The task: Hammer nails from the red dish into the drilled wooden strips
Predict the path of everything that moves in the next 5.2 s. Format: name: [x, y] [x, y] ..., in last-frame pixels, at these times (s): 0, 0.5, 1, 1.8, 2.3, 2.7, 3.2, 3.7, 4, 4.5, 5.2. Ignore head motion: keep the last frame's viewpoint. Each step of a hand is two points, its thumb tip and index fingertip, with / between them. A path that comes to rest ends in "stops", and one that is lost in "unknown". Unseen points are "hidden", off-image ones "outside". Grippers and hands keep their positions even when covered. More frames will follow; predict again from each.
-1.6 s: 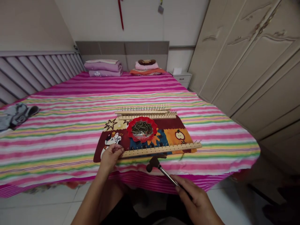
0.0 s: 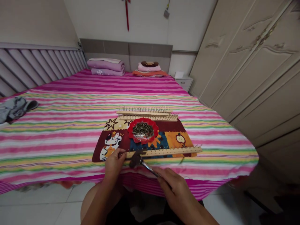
claw hammer: [147, 166] [161, 171] [134, 151] [168, 181] [169, 180] [165, 182] [161, 180] [156, 177] [139, 156] [130, 151] [162, 181]
left hand: [125, 152]/[125, 153] [126, 152]/[125, 153] [124, 153]/[124, 155] [135, 136]/[135, 137] unknown
right hand: [160, 177]/[150, 167] [172, 184]/[163, 171] [145, 161]/[138, 152] [181, 196]/[172, 185] [182, 196]/[173, 184] [176, 198]/[169, 184] [173, 195]/[166, 183] [169, 190]/[161, 180] [151, 166]/[142, 157] [141, 161]/[133, 152] [175, 196]/[165, 184]

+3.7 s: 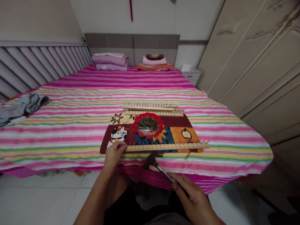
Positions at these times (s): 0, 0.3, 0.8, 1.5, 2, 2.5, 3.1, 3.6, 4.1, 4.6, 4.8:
claw hammer: [161, 170] [144, 149] [135, 144] [167, 175] [167, 176] [167, 177] [154, 171] [153, 171] [149, 168] [131, 143] [131, 143]
left hand: [127, 144]/[126, 145] [126, 146]/[126, 147] [125, 146]/[126, 148] [140, 131]/[142, 131] [141, 130]/[143, 133] [135, 129]/[135, 130] [119, 145]/[118, 144] [122, 144]/[119, 144] [122, 145]/[121, 145] [122, 146]/[123, 147] [122, 146]/[123, 148]
right hand: [174, 183]/[166, 173] [156, 159]/[147, 151] [146, 154]/[139, 146] [180, 189]/[170, 177] unknown

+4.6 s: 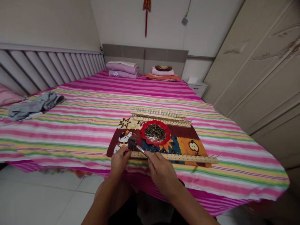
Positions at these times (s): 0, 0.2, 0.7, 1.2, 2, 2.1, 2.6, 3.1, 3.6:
claw hammer: [140, 149] [140, 149] [151, 164] [174, 184] [170, 188] [169, 189] [167, 192] [165, 190] [146, 161]
left hand: [130, 151]/[130, 152] [129, 151]/[130, 153] [128, 151]/[129, 148] [152, 139]/[153, 140] [137, 139]/[135, 137] [131, 143]/[130, 140] [128, 147]/[125, 146] [127, 148]/[126, 146] [127, 150]/[126, 150]
right hand: [151, 159]/[144, 151] [149, 159]/[143, 150] [165, 176]/[155, 167] [188, 202]/[177, 188] [182, 205]/[173, 192] [181, 206]/[172, 193] [178, 209]/[169, 196] [177, 207]/[167, 194] [158, 172]/[148, 162]

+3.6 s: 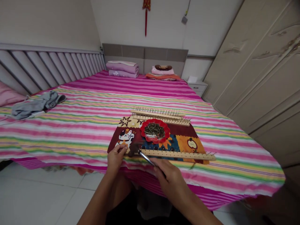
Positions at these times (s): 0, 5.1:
left hand: [127, 147]/[126, 148] [161, 126]/[157, 127]

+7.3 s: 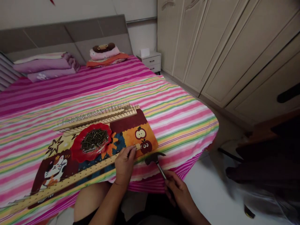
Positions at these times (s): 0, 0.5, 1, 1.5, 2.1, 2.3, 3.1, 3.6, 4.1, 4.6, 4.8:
claw hammer: [161, 170] [158, 152] [146, 148] [161, 162] [160, 165] [160, 166] [161, 167] [161, 167] [141, 150] [154, 164] [154, 170]
left hand: [135, 148]/[136, 148] [135, 148]/[137, 148] [136, 149]/[137, 150] [117, 155]/[118, 152] [100, 150]/[100, 151] [97, 145]/[95, 146] [129, 152]/[129, 151] [130, 151]/[131, 150] [131, 152]/[132, 150] [128, 156]/[132, 154] [112, 161]/[115, 159]
right hand: [165, 179]/[162, 173] [166, 166]/[160, 154] [160, 160]/[151, 148] [166, 174]/[164, 164] [164, 176]/[163, 168] [164, 176]/[164, 168] [164, 176]/[161, 167] [166, 175]/[163, 166] [154, 163]/[145, 151] [161, 176]/[157, 166] [161, 181]/[157, 172]

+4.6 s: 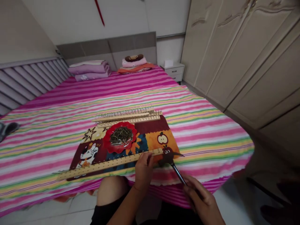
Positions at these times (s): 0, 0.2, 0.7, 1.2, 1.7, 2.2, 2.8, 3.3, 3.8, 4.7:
claw hammer: [177, 171] [174, 178] stops
left hand: [151, 156]/[154, 156] [138, 158]/[139, 156] [114, 147]/[116, 148] [114, 143]/[114, 145] [114, 145]/[114, 149] [115, 145]/[115, 148] [118, 145]/[116, 149] [147, 153]/[142, 152] [147, 153]/[146, 153] [148, 154]/[148, 154]
right hand: [185, 185]/[180, 174] [181, 192]/[176, 181] [179, 190]/[174, 180] stops

